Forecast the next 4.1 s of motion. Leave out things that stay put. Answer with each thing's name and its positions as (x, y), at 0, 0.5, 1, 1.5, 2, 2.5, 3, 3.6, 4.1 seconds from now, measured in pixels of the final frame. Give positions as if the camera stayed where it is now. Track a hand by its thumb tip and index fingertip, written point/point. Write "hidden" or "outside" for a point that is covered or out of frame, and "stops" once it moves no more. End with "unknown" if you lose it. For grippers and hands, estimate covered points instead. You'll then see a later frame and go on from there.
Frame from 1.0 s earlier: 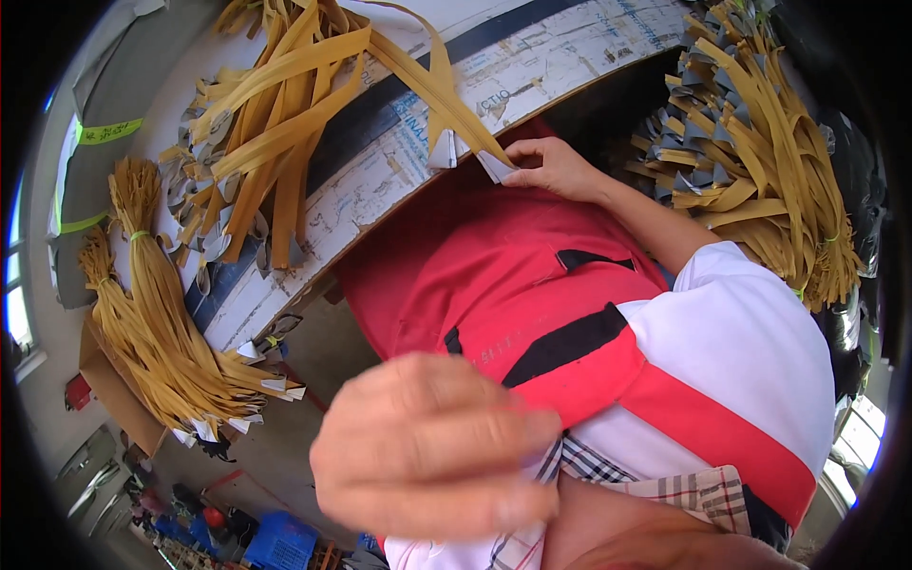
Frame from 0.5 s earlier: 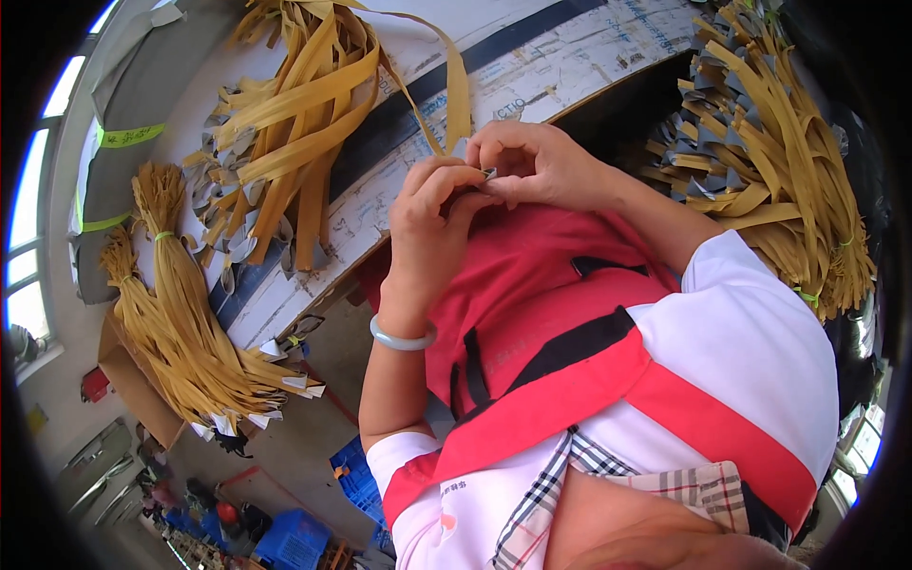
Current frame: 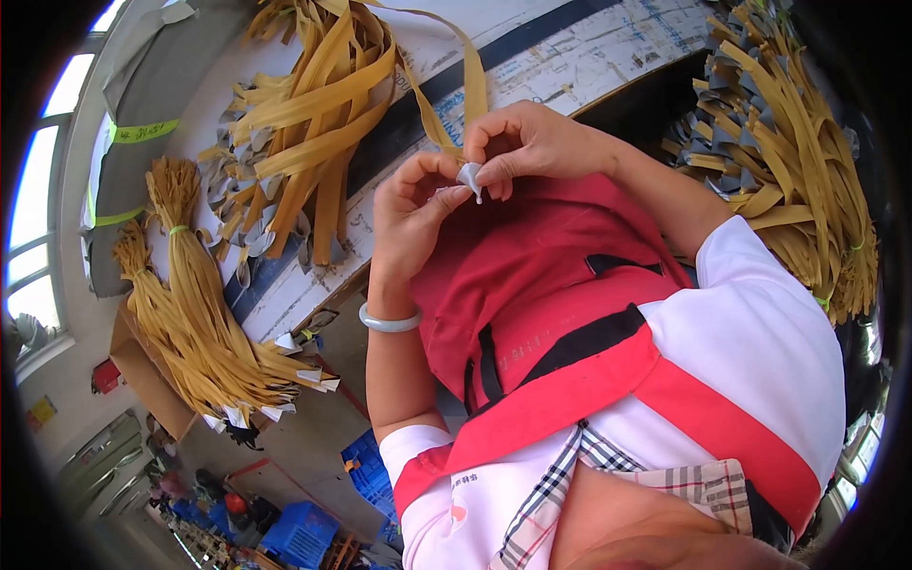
yellow strap with gray tip: (426, 114) (416, 101) (426, 119) (314, 163) (314, 163) (314, 163) (314, 163) (314, 163) hidden
yellow strap with gray tip: (475, 77) (475, 77) (475, 77) (471, 78) (416, 102) (409, 108) (402, 133) (395, 128) (417, 149)
left hand: (466, 185)/(459, 175) (430, 167)/(427, 151) (438, 178)/(435, 180) (397, 227)/(393, 221) (455, 190)/(445, 179) (448, 193)/(437, 184) (429, 187)/(430, 198) (450, 208)/(442, 206) (464, 246)/(461, 238)
right hand: (480, 181)/(481, 174) (459, 149)/(456, 145) (453, 152)/(457, 147) (484, 160)/(470, 150) (463, 173)/(466, 171) (453, 186)/(452, 185) (442, 185)/(455, 180) (463, 181)/(476, 188) (304, 3)/outside

